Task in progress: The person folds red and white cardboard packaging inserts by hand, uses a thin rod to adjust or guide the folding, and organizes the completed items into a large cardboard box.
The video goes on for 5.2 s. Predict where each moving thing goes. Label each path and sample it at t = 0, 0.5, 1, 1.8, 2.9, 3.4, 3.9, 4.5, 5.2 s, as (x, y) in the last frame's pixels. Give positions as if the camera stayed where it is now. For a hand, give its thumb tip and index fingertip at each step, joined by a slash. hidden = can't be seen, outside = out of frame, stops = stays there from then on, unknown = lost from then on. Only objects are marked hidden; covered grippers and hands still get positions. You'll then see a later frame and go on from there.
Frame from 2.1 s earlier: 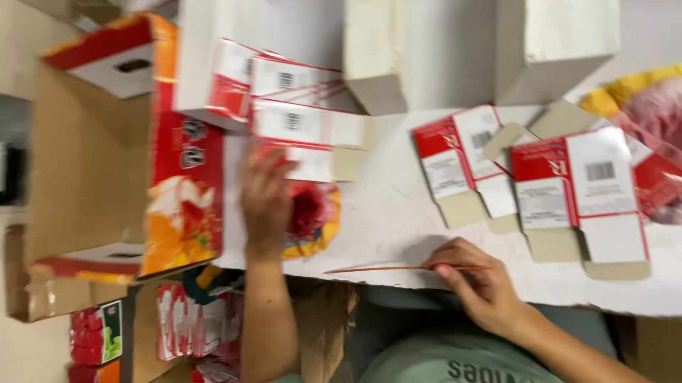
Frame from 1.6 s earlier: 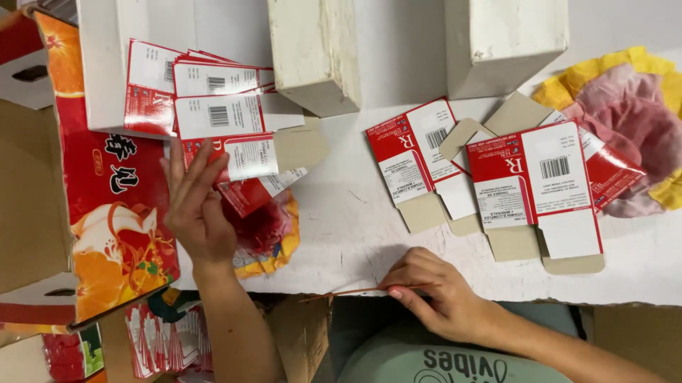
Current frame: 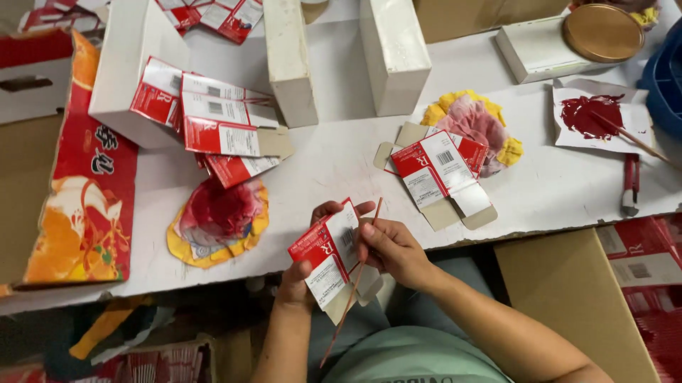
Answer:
thin wooden rod: (353, 285) (440, 254) (367, 282) (308, 271) (273, 310) (249, 304) (307, 265) (285, 271) (281, 287)
red and white carton: (334, 255) (290, 259) (281, 269) (261, 282) (235, 298) (236, 301) (229, 313) (228, 313) (234, 318)
left hand: (301, 264)/(336, 207) (199, 257)/(255, 214) (186, 274)/(252, 224) (165, 298)/(230, 237) (136, 317)/(189, 257) (146, 310)/(199, 255) (140, 317)/(203, 263) (142, 317)/(211, 264) (142, 316)/(212, 266)
right hand: (369, 227)/(366, 255) (512, 238)/(492, 256) (442, 288)/(428, 285) (375, 274)/(346, 278) (331, 319)/(311, 319) (317, 301)/(281, 299) (282, 284)/(254, 276) (286, 280)/(271, 285) (294, 289)/(272, 286)

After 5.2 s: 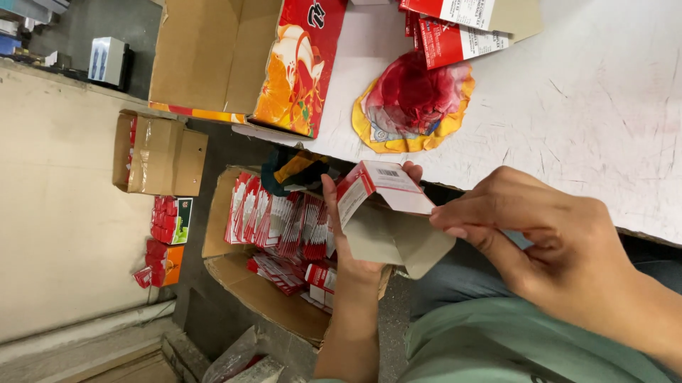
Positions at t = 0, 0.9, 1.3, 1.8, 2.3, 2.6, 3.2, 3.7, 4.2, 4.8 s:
thin wooden rod: (453, 221) (549, 160) (584, 138) (590, 161) (616, 169) (630, 212) (626, 256) (615, 260) (589, 268) (589, 284)
red and white carton: (389, 215) (408, 110) outside outside stops
red and white carton: outside outside outside outside outside outside (481, 176) (479, 211) (479, 233) (429, 218)
left hand: (319, 178)/(386, 158) (344, 96)/(337, 76) outside outside outside (584, 114)/outside (459, 213)/(476, 100) (447, 238)/(457, 140) (442, 246)/(453, 153) (360, 160)/(418, 153)

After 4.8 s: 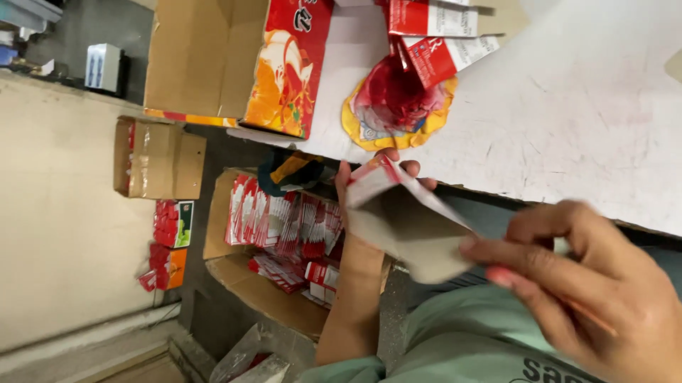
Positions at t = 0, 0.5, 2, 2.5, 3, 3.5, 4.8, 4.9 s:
thin wooden rod: (533, 277) (460, 238) (490, 249) (494, 259) (472, 299) (677, 172) (590, 171) (588, 169)
red and white carton: (405, 218) (404, 231) (410, 234) (406, 231) (373, 253) (420, 143) outside outside
left hand: (339, 166)/(391, 158) (337, 168)/(400, 176) (314, 179)/(383, 170) (314, 179)/(377, 163) (301, 176)/(347, 197) (347, 77)/(357, 81) (368, 3)/outside (398, 5)/outside
right hand: (498, 282)/(481, 248) (502, 271)/(480, 247) (520, 275)/(515, 254) (531, 287)/(523, 274) (588, 349)/(594, 326) outside outside outside

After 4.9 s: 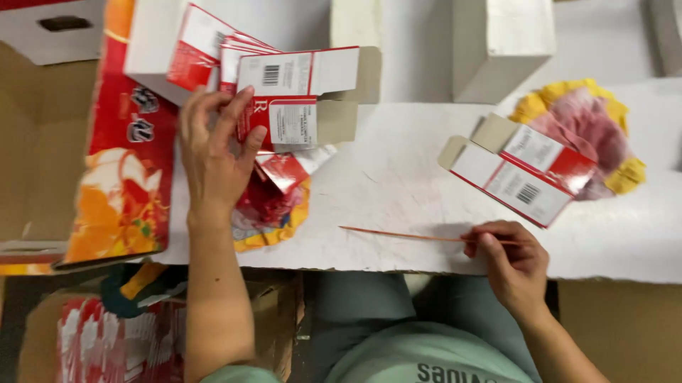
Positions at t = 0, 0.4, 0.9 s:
thin wooden rod: (428, 237) (434, 235) (442, 232)
red and white carton: (300, 98) (303, 114) (297, 104)
left hand: (257, 124)/(247, 99) (276, 126)/(266, 94) (281, 97)/(242, 79)

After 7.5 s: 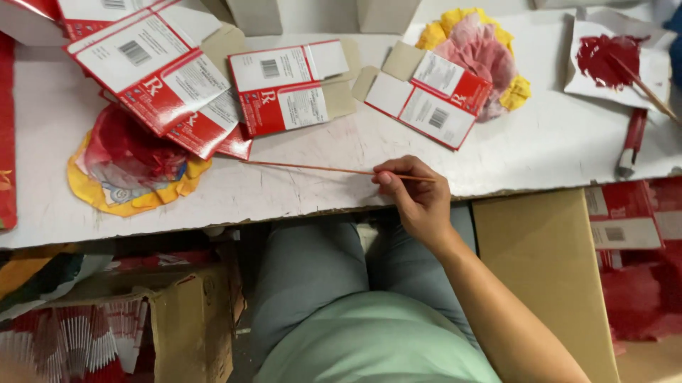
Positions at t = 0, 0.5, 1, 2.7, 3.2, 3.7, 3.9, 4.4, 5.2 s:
thin wooden rod: (336, 170) (347, 171) (387, 172) hidden hidden hidden (464, 90) (472, 95) (454, 86)
red and white carton: (428, 98) (428, 98) (428, 98) (491, 75) (351, 78) (347, 83) (351, 80) (349, 79) (330, 88)
right hand: (384, 173)/(379, 170) (401, 177)/(393, 173) (437, 162)/(425, 165) unknown

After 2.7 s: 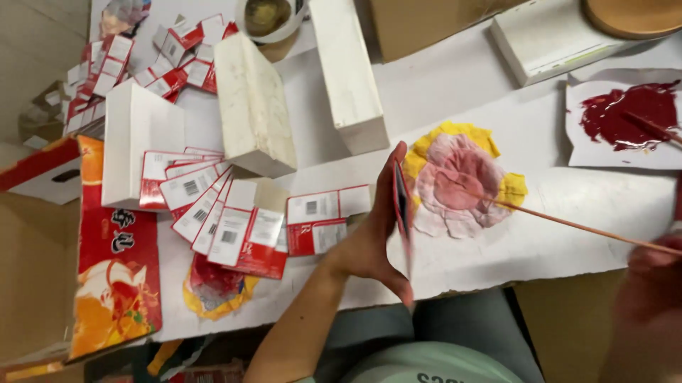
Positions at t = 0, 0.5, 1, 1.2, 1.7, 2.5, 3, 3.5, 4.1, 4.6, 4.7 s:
thin wooden rod: hidden hidden hidden (358, 254) (374, 250) (336, 262) (350, 255) (347, 256) (352, 249) (397, 249) (373, 245)
red and white carton: (403, 218) (320, 212) (311, 224) (309, 226) (309, 225) (295, 235) (301, 238) (296, 239) (304, 244) (366, 250) (365, 236)
left hand: (419, 302)/(402, 156) (268, 211)/(327, 182) (259, 219)/(329, 186) (253, 225)/(323, 188) (253, 223)/(310, 190) (242, 236)/(310, 198) (246, 237)/(308, 197) (245, 239)/(297, 199) (247, 243)/(291, 198) (323, 287)/(318, 234) (357, 300)/(335, 223)

